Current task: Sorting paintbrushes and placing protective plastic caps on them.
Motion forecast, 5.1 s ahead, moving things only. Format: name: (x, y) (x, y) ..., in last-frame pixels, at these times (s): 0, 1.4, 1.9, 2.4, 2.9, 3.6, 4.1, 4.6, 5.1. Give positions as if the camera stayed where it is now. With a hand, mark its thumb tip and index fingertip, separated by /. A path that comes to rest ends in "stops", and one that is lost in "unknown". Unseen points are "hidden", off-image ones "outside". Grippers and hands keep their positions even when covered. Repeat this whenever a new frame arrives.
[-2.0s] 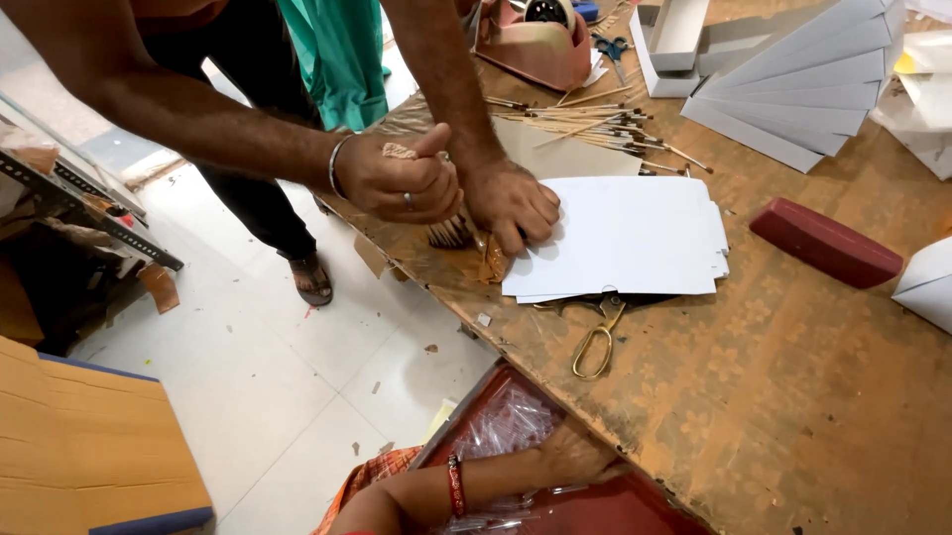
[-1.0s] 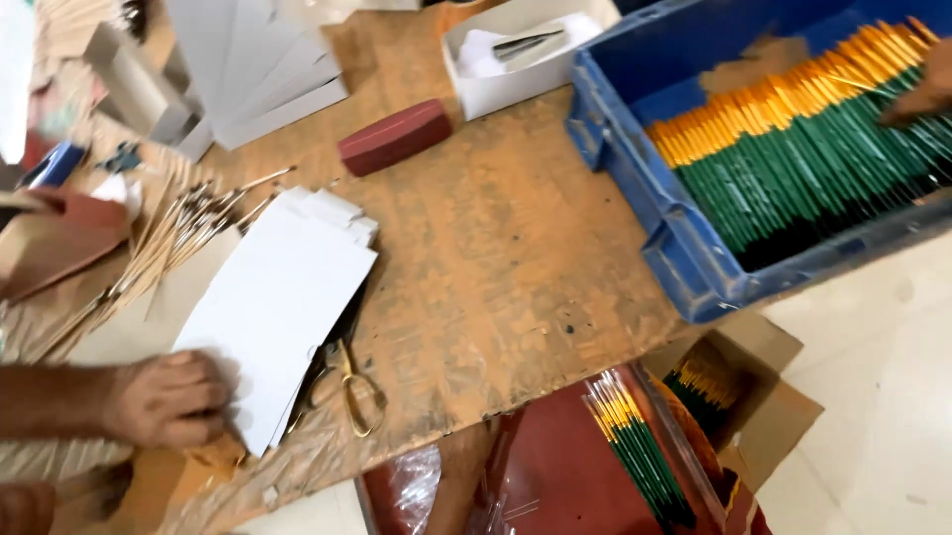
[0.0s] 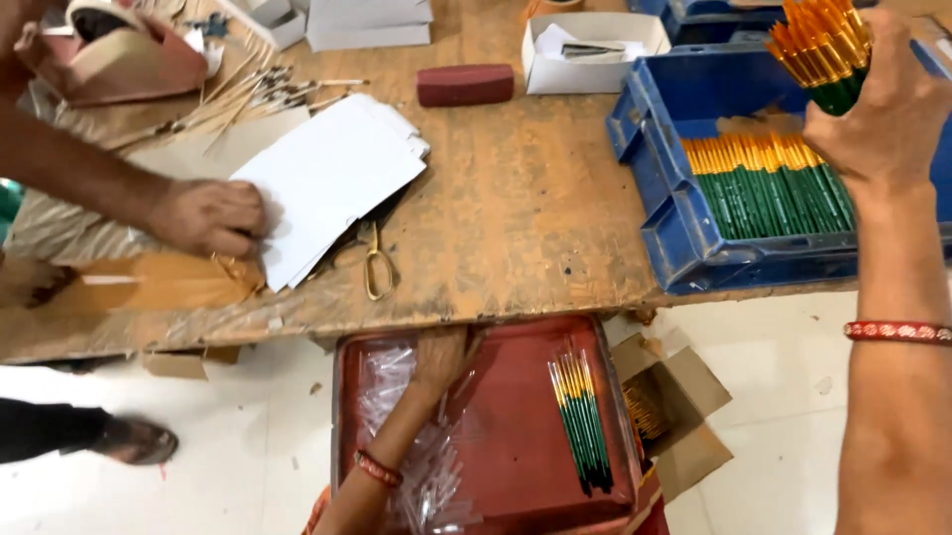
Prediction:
bunch of green paintbrushes: (830, 67) (538, 289) (528, 389) (516, 398) (503, 392) (505, 401) (514, 413) (546, 498) (556, 524)
left hand: (483, 329)/(462, 306) outside unknown
right hand: (843, 83)/(856, 44) (495, 333)/(508, 328) (495, 450)/(501, 435) (491, 454)/(493, 440) (491, 461)/(491, 449) (485, 462)/(489, 428) (487, 473)/(493, 446) (526, 488)/(511, 453) (493, 511)/(483, 496)

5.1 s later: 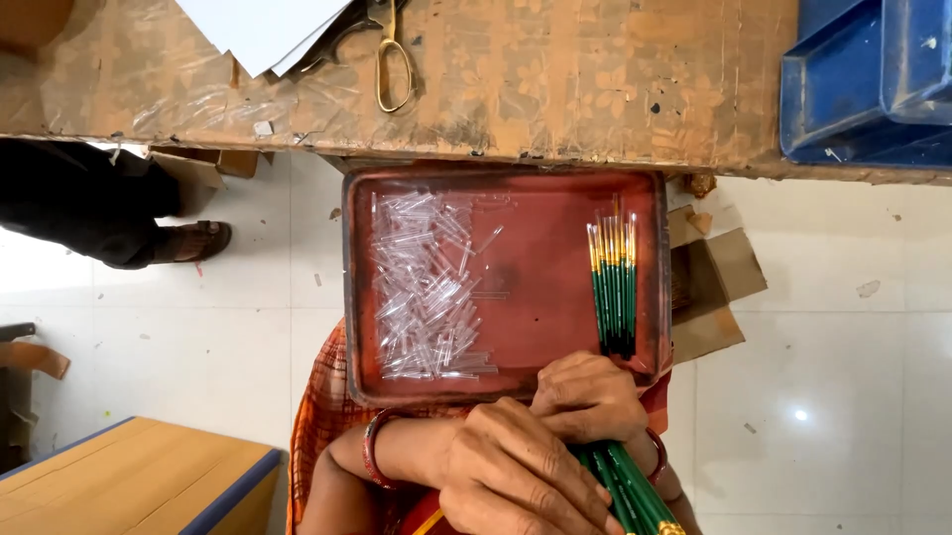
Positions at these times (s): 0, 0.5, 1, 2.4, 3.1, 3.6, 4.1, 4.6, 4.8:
bunch of green paintbrushes: (625, 490) (624, 492) (636, 488) (643, 322) (669, 324) (666, 317) (659, 345) (657, 341) (623, 337)
clear plastic cap: hidden hidden hidden hidden hidden (536, 249) (561, 208) (583, 259) (572, 253)
left hand: (635, 494)/(672, 524) (538, 421)/(544, 447) (534, 530)/(588, 526) (595, 326)/(599, 307) (484, 228)/(480, 228) (532, 255)/(530, 247) (558, 226)/(583, 224) (571, 254)/(588, 255) (572, 272)/(574, 273)
right hand: (549, 457)/(533, 427) (554, 465)/(536, 435) (559, 454)/(546, 423) (569, 345)/(577, 336) (612, 320)/(619, 308) (601, 323)/(610, 313) (585, 353)/(599, 334) (582, 349)/(598, 330) (578, 343)/(599, 323)

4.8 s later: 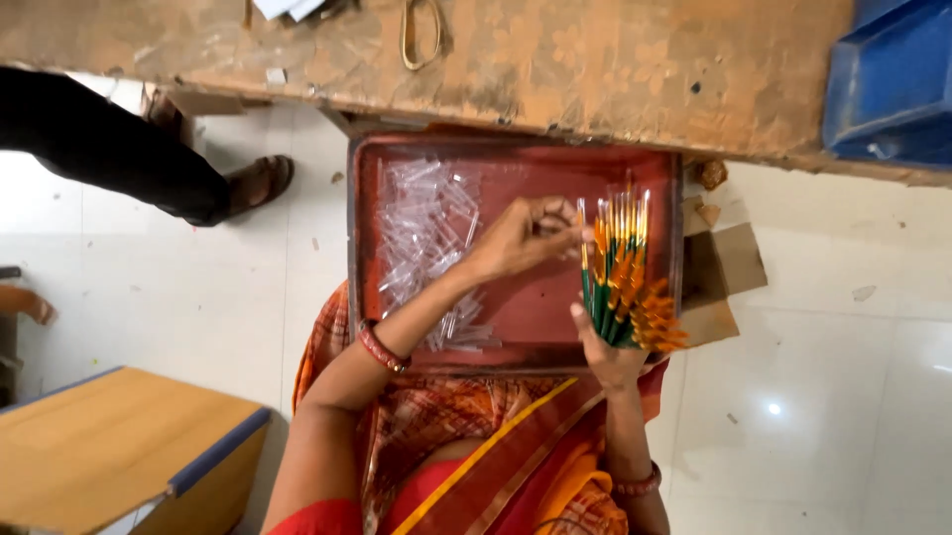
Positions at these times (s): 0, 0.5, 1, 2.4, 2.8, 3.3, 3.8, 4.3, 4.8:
bunch of green paintbrushes: (628, 305) (650, 278) (667, 306) (657, 293) (680, 285) (655, 308) (654, 307) (631, 291) (645, 317)
few clear plastic caps: hidden hidden hidden hidden (495, 228) (557, 176) (567, 196) (544, 228) (573, 191)
left hand: (582, 235)/(582, 237) (489, 255)/(489, 255) (580, 190)/(603, 182) (459, 223)/(453, 228) (473, 235)/(476, 226) (555, 181)/(574, 177) (566, 200)/(583, 197) (559, 228)/(564, 215) (571, 205)/(598, 205)
right hand: (582, 309)/(604, 289) (612, 284)/(624, 281) (595, 318)/(610, 300) (596, 300)/(612, 297) (609, 296)/(621, 296) (583, 313)/(597, 306) (583, 310)/(602, 302) (601, 294)/(613, 286) (583, 324)/(600, 304)

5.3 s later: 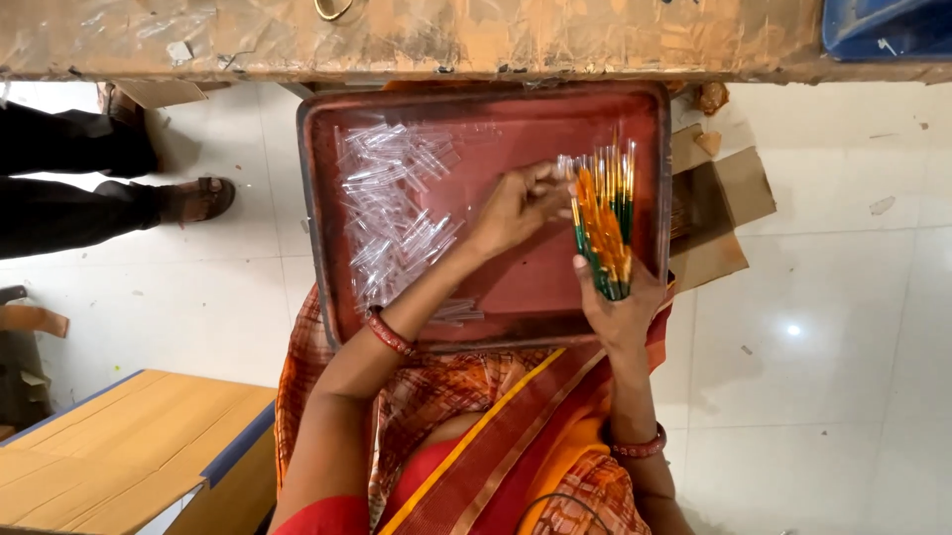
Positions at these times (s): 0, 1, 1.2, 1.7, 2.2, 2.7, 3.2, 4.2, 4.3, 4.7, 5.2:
bunch of green paintbrushes: (607, 250) (656, 267) (652, 265) (621, 222) (637, 227) (643, 221) (637, 262) (660, 254) (658, 259) (653, 269) (637, 232)
few clear plastic caps: (562, 168) (551, 145) (549, 144) hidden hidden hidden hidden hidden hidden hidden hidden
few clear plastic caps: hidden hidden hidden hidden hidden hidden (514, 141) (550, 171) (541, 157) (543, 157) (523, 173)
green paintbrush: hidden hidden hidden hidden hidden hidden hidden (595, 228) (589, 233) (581, 244) (559, 232)
left hand: (570, 189)/(578, 190) (546, 157)/(570, 154) (552, 164)/(571, 165) (507, 168)/(506, 160) (446, 180)/(448, 175) (454, 192)/(454, 185) (507, 139)/(537, 130) (545, 174)/(560, 164) (540, 159)/(561, 149) (537, 155)/(562, 150) (545, 190)/(538, 178)
right hand: (583, 260)/(602, 244) (585, 284)/(597, 270) (583, 283)/(592, 270) (614, 243)/(632, 246) (590, 239)/(594, 241) (581, 245)/(582, 236) (569, 276)/(580, 262) (593, 262)/(603, 249) (589, 274)/(596, 264) (582, 282)/(590, 269) (593, 246)/(610, 237)

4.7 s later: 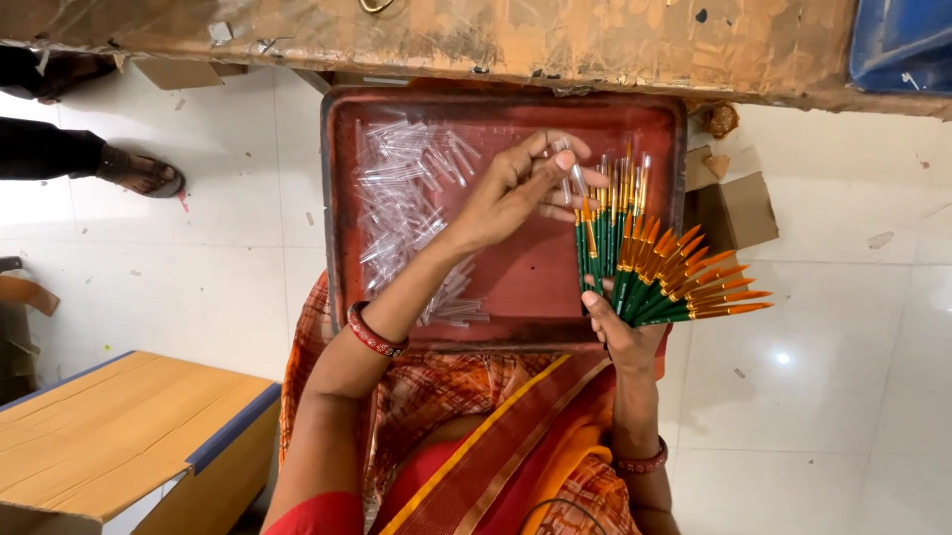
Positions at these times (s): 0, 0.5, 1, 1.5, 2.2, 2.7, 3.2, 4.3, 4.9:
bunch of green paintbrushes: (663, 285) (651, 248) (661, 281) (617, 256) (644, 245) (572, 236) (613, 218) (660, 242) (662, 239)
few clear plastic caps: (568, 166) (541, 182) (571, 169) (579, 182) hidden hidden hidden hidden hidden
green paintbrush: (593, 256) (573, 242) hidden hidden hidden hidden hidden hidden hidden
green paintbrush: hidden hidden (595, 253) (586, 254) (575, 254) hidden hidden hidden hidden
green paintbrush: hidden hidden hidden hidden hidden hidden hidden (591, 228) (566, 244)
left hand: (562, 164)/(587, 161) (562, 200)/(554, 187) (559, 156)/(580, 158) (579, 190)/(585, 189) (524, 153)/(529, 152) (462, 162)/(465, 166) (463, 160)/(465, 159) (568, 174)/(586, 168) (562, 171)/(586, 160)
right hand: (592, 293)/(601, 281) (607, 258)/(624, 251) (595, 289)/(607, 281) (597, 270)/(609, 265) (613, 264)/(607, 264) (553, 270)/(546, 249) (586, 243)/(581, 236) (588, 253)/(595, 243) (603, 254)/(603, 255)

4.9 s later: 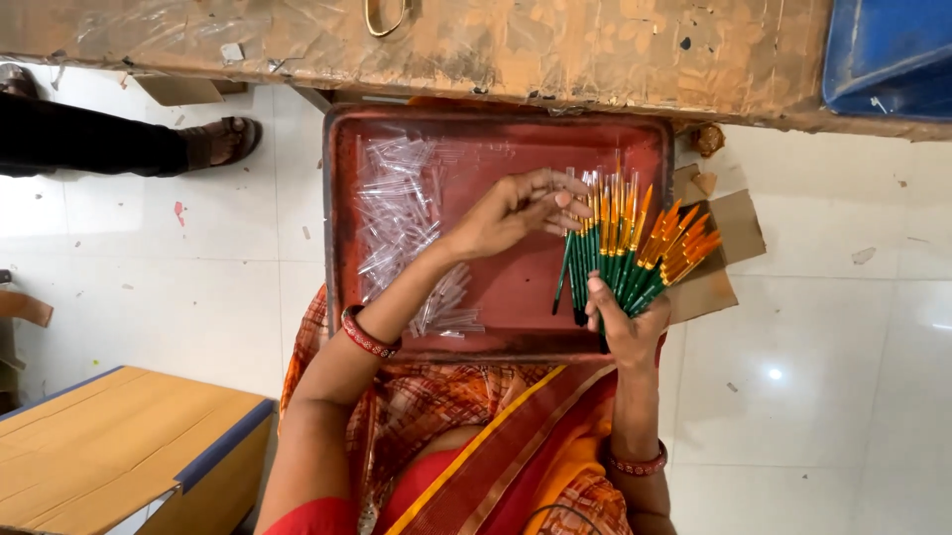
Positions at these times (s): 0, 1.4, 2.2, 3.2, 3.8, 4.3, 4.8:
bunch of green paintbrushes: (654, 265) (655, 272) (614, 252) (650, 272) (635, 252) (648, 255) (654, 250)
few clear plastic caps: (565, 196) (574, 191) (562, 194) (585, 232) hidden hidden hidden
left hand: (561, 199)/(584, 189) (568, 185)/(585, 170) (565, 217)/(572, 183) (581, 218)/(592, 224) (454, 184)/(452, 185) (449, 159)/(442, 157) (461, 168)/(462, 168)
right hand: (599, 277)/(599, 278) (595, 281)/(595, 280) (593, 267)/(600, 273) (587, 285)/(595, 275) (601, 263)/(615, 259) (612, 265)/(615, 258) (618, 264)/(615, 255)

